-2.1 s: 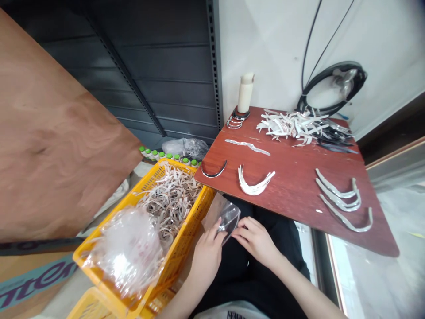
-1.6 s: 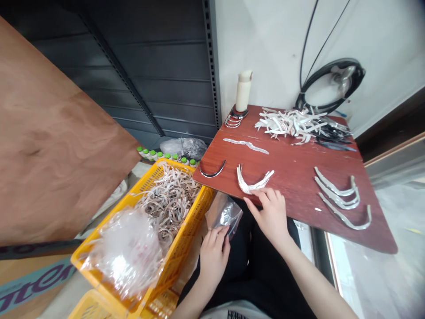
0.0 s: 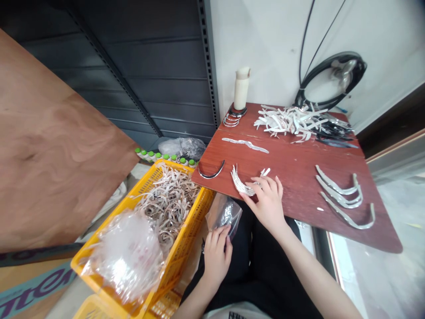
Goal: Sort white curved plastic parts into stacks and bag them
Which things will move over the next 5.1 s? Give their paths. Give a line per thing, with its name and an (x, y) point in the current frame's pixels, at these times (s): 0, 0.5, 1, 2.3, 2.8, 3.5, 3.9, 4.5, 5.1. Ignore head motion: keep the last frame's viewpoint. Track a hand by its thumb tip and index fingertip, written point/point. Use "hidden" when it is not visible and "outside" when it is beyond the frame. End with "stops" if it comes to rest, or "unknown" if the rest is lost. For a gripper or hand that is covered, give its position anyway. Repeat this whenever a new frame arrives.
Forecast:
bundle of white curved plastic parts: (249, 191) (250, 191) (250, 192) (252, 197) (254, 198) (245, 240) (235, 231) (234, 238) (224, 232)
left hand: (226, 239)/(231, 227) (226, 239)/(231, 227) (226, 239)/(231, 227) (220, 236)/(226, 222) (224, 235)/(230, 221) (222, 243)/(231, 221) (223, 246)/(232, 222) (223, 252)/(231, 226) (224, 257)/(231, 228)
right hand: (244, 193)/(246, 185) (246, 194)/(247, 191) (245, 193)/(246, 189) (247, 202)/(241, 195) (249, 205)/(241, 195) (246, 249)/(234, 245) (236, 240)/(228, 239) (236, 229)/(238, 235) (231, 248)/(226, 242)

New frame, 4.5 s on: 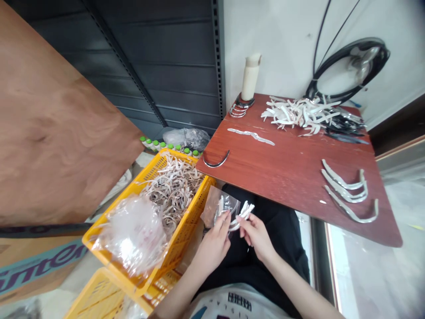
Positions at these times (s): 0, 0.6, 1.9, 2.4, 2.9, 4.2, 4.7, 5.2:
clear plastic bag: (220, 207) (223, 211) outside hidden hidden hidden hidden hidden
bundle of white curved plastic parts: (235, 224) (225, 219) outside hidden hidden hidden hidden hidden
single white curved plastic part: hidden hidden hidden hidden hidden (386, 111) (370, 226) (360, 228)
right hand: (238, 215)/(238, 222) (232, 233)/(227, 228) (232, 230)/(229, 226) (235, 227)/(229, 222) (314, 124)/(311, 121) (384, 104)/(390, 122) (384, 206)/(375, 213) (382, 222)/(400, 210)

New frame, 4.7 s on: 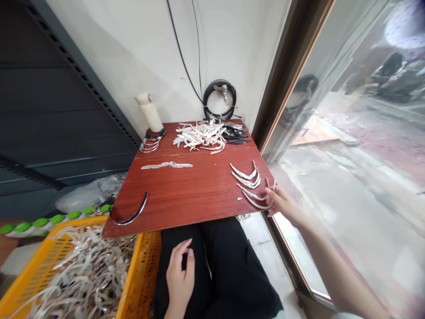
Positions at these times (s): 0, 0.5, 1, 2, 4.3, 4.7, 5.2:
clear plastic bag: hidden hidden hidden hidden outside (134, 311) (156, 285)
left hand: (190, 252)/(190, 242) (191, 251)/(192, 240) (191, 252)/(192, 241) (191, 251)/(192, 240) outside (72, 310)/(66, 307) (190, 317)/(192, 297)
right hand: (266, 188)/(267, 193) (272, 198)/(277, 183) (262, 205)/(259, 205) (267, 203)/(270, 197) (199, 284)/(194, 259) (175, 304)/(172, 308) (186, 280)/(194, 290)

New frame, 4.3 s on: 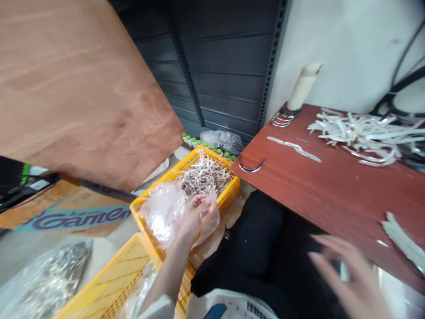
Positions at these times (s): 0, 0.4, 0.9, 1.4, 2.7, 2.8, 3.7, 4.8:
bundle of long white curved plastic parts: (406, 245) (406, 245) (406, 245) (406, 245) (406, 245) (406, 245) outside (424, 258)
clear plastic bag: (203, 216) (244, 223) (253, 222) (257, 229) (268, 228) (270, 226) (267, 229) (266, 229)
left hand: (208, 198)/(205, 197) (228, 193)/(220, 188) (270, 267)/(276, 258) (268, 248)/(265, 255) (269, 245)/(275, 250) (271, 248)/(278, 252) (276, 253)/(283, 256) (275, 251)/(283, 253)
right hand: (296, 259)/(296, 237) (266, 248)/(257, 246) (280, 243)/(276, 254) (276, 243)/(274, 252) (290, 243)/(290, 254) (299, 250)/(296, 257) outside (417, 260)/outside

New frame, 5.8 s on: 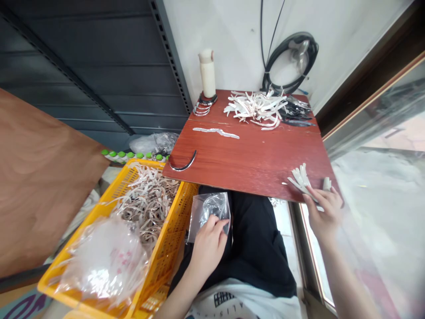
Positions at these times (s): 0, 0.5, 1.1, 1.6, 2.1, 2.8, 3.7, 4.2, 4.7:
bundle of long white curved plastic parts: (312, 192) (305, 195) (291, 210) (240, 242) (240, 228) (239, 232) (236, 231) (222, 228) (209, 220)
left hand: (220, 231)/(228, 223) (220, 229)/(228, 220) (223, 231)/(230, 223) (222, 238)/(222, 228) (217, 240)/(228, 214) (223, 236)/(230, 214) (223, 239)/(232, 215) (223, 244)/(232, 216) (222, 236)/(230, 214)
right hand: (305, 197)/(306, 188) (297, 200)/(297, 191) (287, 221)/(283, 215) (247, 249)/(238, 245) (241, 234)/(234, 227) (252, 231)/(253, 235) (241, 217)/(247, 226) (228, 230)/(228, 232) (237, 225)/(232, 218)

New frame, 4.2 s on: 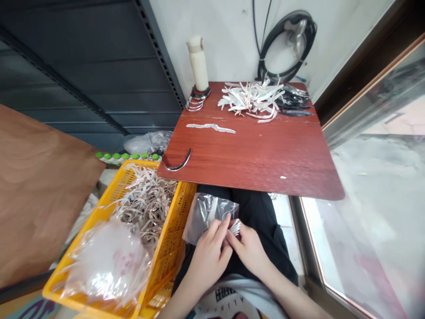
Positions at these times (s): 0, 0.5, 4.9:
bundle of long white curved plastic parts: (221, 227) (206, 220) hidden
right hand: (227, 229)/(227, 230) (236, 224)/(230, 216) (267, 197)/(267, 199)

